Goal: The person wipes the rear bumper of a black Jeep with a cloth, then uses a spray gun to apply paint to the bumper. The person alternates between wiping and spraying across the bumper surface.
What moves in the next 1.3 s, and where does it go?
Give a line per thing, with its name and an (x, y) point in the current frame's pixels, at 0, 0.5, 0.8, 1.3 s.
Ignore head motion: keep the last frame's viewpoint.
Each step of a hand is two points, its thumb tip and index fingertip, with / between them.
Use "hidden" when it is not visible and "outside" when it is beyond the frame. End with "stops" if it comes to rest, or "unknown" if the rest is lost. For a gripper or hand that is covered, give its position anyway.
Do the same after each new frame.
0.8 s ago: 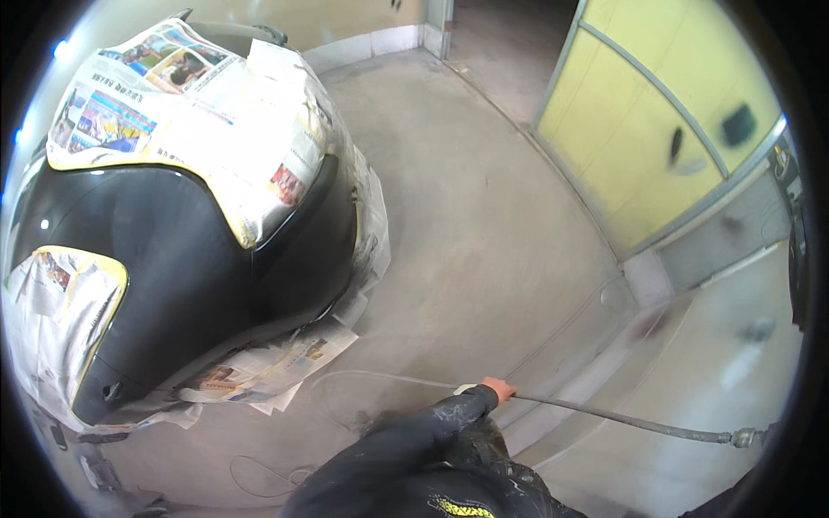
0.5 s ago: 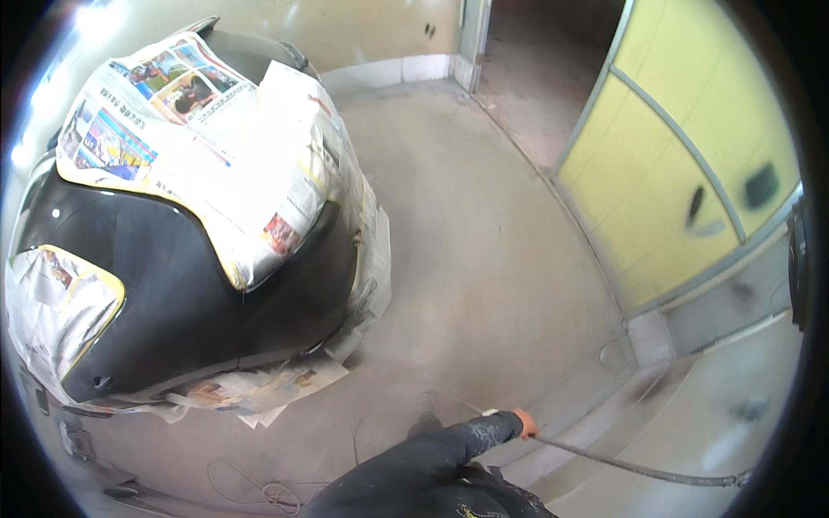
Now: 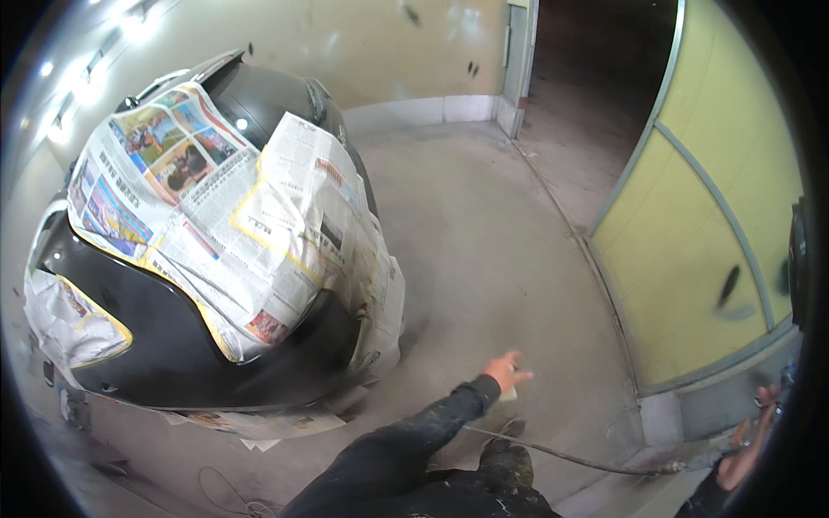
pale yellow wiping cloth: (508, 394) (390, 247) (310, 151) (294, 116)
spray gun with grey cup: hidden (709, 250) (679, 214) (617, 142)
air hose: (564, 464) (582, 345) (551, 280) (535, 222)
left hand: (527, 378)/(518, 358) (376, 235)/(369, 226) (299, 132)/(293, 129) (287, 108)/(280, 103)

